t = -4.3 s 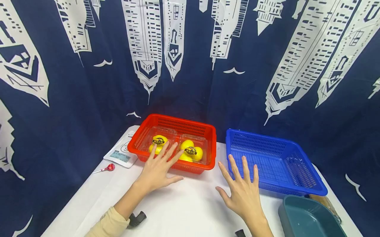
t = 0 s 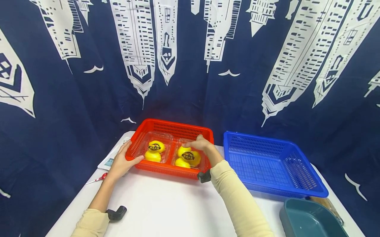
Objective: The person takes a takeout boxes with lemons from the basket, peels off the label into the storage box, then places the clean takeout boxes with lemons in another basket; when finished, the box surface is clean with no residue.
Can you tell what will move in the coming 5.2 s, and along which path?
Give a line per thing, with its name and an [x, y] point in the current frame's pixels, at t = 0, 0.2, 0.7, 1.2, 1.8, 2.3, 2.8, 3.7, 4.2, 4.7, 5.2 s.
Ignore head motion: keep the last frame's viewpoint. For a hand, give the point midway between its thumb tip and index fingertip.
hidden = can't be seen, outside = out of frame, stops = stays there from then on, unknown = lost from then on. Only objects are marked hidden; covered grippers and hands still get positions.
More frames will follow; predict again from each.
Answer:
clear plastic takeout box with three lemons: [189, 154] [189, 154] [186, 154] [185, 154] [185, 154] [187, 151] [192, 147] [203, 146] [213, 159] [220, 171] [223, 184]
black and yellow label sticker: [188, 156] [188, 156] [184, 156] [183, 155] [181, 154] [182, 151] [188, 144] [201, 142] [212, 157] [218, 170] [223, 184]
right hand: [195, 140] [197, 142] [194, 151] [194, 153] [198, 151] [197, 149] [201, 144] [218, 144] [225, 159] [232, 170] [236, 184]

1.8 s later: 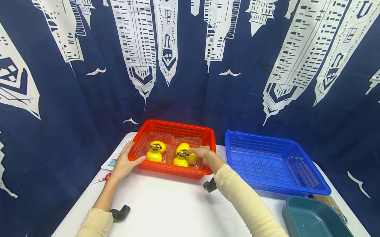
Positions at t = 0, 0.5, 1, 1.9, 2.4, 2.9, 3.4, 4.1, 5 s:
clear plastic takeout box with three lemons: [187, 153] [189, 151] [194, 147] [204, 145] [215, 158] [221, 170] [225, 183] [228, 203] [225, 212]
black and yellow label sticker: [183, 154] [184, 150] [190, 143] [203, 141] [214, 156] [220, 168] [225, 183] [228, 204] [224, 212]
right hand: [200, 150] [198, 149] [203, 144] [219, 143] [227, 158] [234, 169] [238, 183] [242, 201] [238, 211]

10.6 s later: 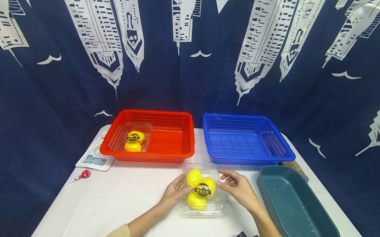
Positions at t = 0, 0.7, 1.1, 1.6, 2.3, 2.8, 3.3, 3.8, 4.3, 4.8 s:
right hand: [221, 177] [209, 185] stops

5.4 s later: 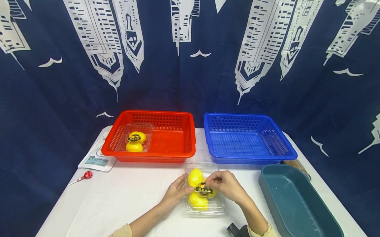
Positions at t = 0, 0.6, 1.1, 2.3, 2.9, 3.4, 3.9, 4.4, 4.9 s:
black and yellow label sticker: [204, 190] [204, 189] [204, 189] [205, 189] [204, 188] [230, 183] [267, 175] [282, 179] [278, 181]
right hand: [210, 185] [210, 185] [210, 185] [210, 183] [211, 183] [236, 179] [272, 172] [289, 176] [285, 177]

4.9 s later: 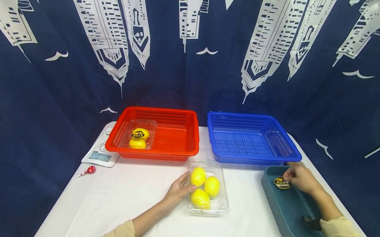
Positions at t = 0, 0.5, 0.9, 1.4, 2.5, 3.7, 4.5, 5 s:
right hand: [289, 179] [286, 178] [283, 180] [284, 182] [280, 180] [239, 181] [225, 181] [224, 180]

